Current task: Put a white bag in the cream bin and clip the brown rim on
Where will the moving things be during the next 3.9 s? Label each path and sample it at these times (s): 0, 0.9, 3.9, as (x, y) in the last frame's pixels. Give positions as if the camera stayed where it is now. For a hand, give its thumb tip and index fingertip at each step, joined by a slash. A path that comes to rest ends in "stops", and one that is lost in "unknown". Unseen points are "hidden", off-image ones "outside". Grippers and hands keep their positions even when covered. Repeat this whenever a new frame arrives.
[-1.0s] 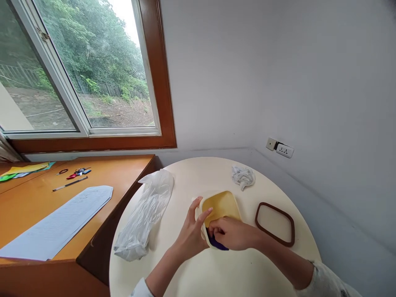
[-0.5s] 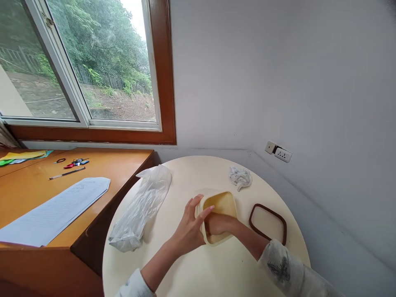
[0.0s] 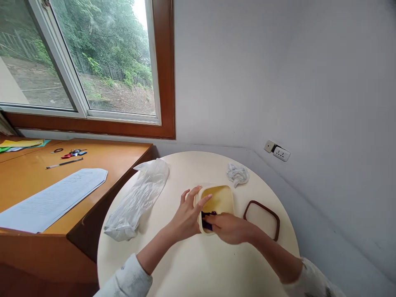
cream plastic bin: (217, 205) (215, 199) (201, 196)
purple cloth: (208, 220) hidden (194, 199)
left hand: (205, 221)/(212, 195) (204, 218)/(195, 193) (200, 214)/(184, 188)
right hand: (213, 224)/(207, 230) (198, 214)/(195, 212) (195, 215)/(197, 214)

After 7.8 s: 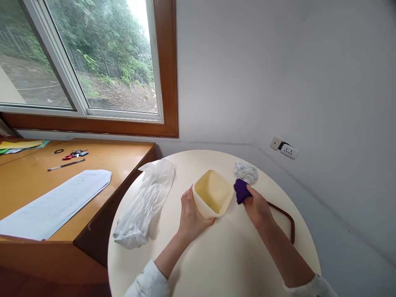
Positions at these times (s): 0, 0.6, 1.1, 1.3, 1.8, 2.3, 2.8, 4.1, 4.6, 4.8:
cream plastic bin: (212, 195) (206, 199) (209, 191) (210, 198) (217, 205) (213, 201) (202, 191) stops
purple cloth: (241, 191) (198, 175) (208, 215) (236, 205) (234, 184) (257, 215) (265, 215) (246, 233) (228, 252) (251, 226)
brown rim: (278, 223) (278, 223) (278, 223) (278, 223) (278, 223) (278, 223) (278, 223) (257, 229) (235, 249) (233, 249)
left hand: (213, 215)/(194, 184) (211, 216)/(193, 184) (212, 219)/(194, 183) (212, 221)/(197, 183) (215, 226)/(202, 185) (215, 217)/(198, 183) (209, 205)/(184, 181) (226, 225)/(228, 222) (220, 218)/(222, 214) (219, 218)/(221, 214)
right hand: (246, 184)/(237, 183) (200, 181)/(193, 171) (216, 205)/(208, 219) (236, 193)/(234, 204) (240, 181)/(232, 181) (267, 206)/(257, 203) (276, 204)/(265, 202) (248, 236)/(241, 217) (230, 246)/(222, 233) (254, 221)/(247, 213)

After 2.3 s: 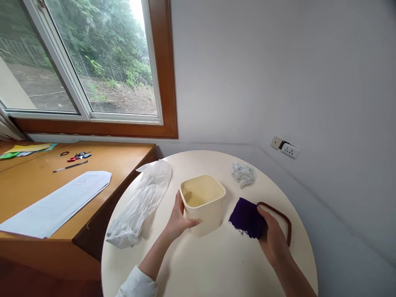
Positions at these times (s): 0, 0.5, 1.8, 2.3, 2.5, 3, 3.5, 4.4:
cream plastic bin: (203, 203) (194, 193) stops
purple cloth: (247, 218) (257, 218) (237, 236) (217, 255) (241, 228) (218, 227) (206, 237) (230, 254)
brown rim: (274, 224) (274, 224) (250, 232) (226, 252) (225, 252) (221, 252) (222, 254) (213, 243)
left hand: (202, 220)/(189, 185) (199, 207)/(175, 183) (215, 227)/(219, 225) (211, 220)/(214, 216) (210, 220)/(213, 216) (208, 217)/(213, 219) (204, 214)/(212, 218) (203, 218)/(211, 207)
right hand: (257, 209)/(249, 206) (268, 207)/(258, 204) (239, 239)/(233, 220) (218, 249)/(213, 235) (244, 224)/(240, 215) (216, 231)/(215, 216) (203, 247)/(197, 229) (234, 277)/(225, 257)

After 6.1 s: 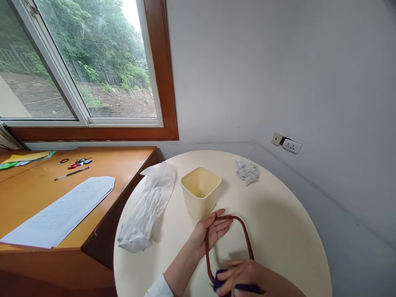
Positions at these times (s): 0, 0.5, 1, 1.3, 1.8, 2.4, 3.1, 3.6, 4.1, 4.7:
purple cloth: (223, 284) (263, 217) (249, 229) (257, 242) (249, 267) (277, 231) (264, 219) (262, 223) (267, 224) (267, 224)
brown rim: (230, 251) (236, 248) (228, 236) (229, 236) (232, 236) (240, 214) (239, 216) (235, 214) (260, 216) (262, 224)
left hand: (217, 213)/(224, 210) (216, 212)/(224, 212) (208, 208)/(214, 206) (208, 207)/(213, 206) (210, 214)/(208, 203) (230, 224)/(228, 226) (230, 224)/(227, 226) (227, 224)/(225, 225) (236, 239)/(235, 234) (237, 252)/(228, 252)
right hand: (235, 290)/(221, 294) (271, 208)/(257, 209) (256, 230)/(242, 226) (263, 244)/(248, 244) (256, 253)/(240, 250) (279, 222)/(268, 214) (265, 205)/(256, 202) (262, 208)/(257, 202) (274, 211)/(270, 207) (277, 213)/(271, 208)

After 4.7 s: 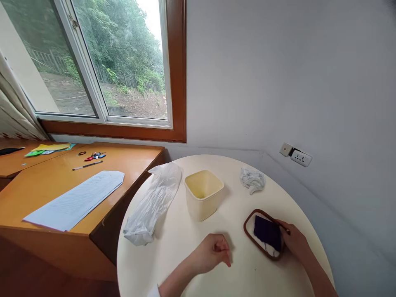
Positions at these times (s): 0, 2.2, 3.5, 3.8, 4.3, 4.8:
brown rim: (264, 234) (277, 248) stops
large white plastic bag: (153, 204) (191, 234) (255, 164) (235, 154) (210, 160) (200, 167)
left hand: (237, 257)/(227, 257) (189, 244)/(209, 231) (215, 188)/(212, 185) (211, 191)/(208, 178) (199, 182)/(200, 181) (189, 155)/(194, 165)
right hand: (281, 225)/(275, 219) (223, 234)/(216, 211) (268, 167)/(277, 150) (245, 153)/(250, 142) (214, 158)/(214, 156) (203, 172)/(202, 169)

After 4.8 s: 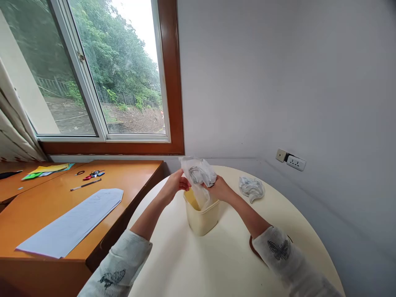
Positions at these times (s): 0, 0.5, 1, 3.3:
large white plastic bag: (199, 180) (198, 180) (203, 190) (202, 213)
left hand: (187, 170)/(193, 179) (189, 176)/(188, 176) (176, 182)/(174, 183) (182, 201)/(180, 206)
right hand: (202, 185)/(201, 182) (212, 188)/(207, 181) (233, 182)/(232, 183) (224, 198)/(225, 197)

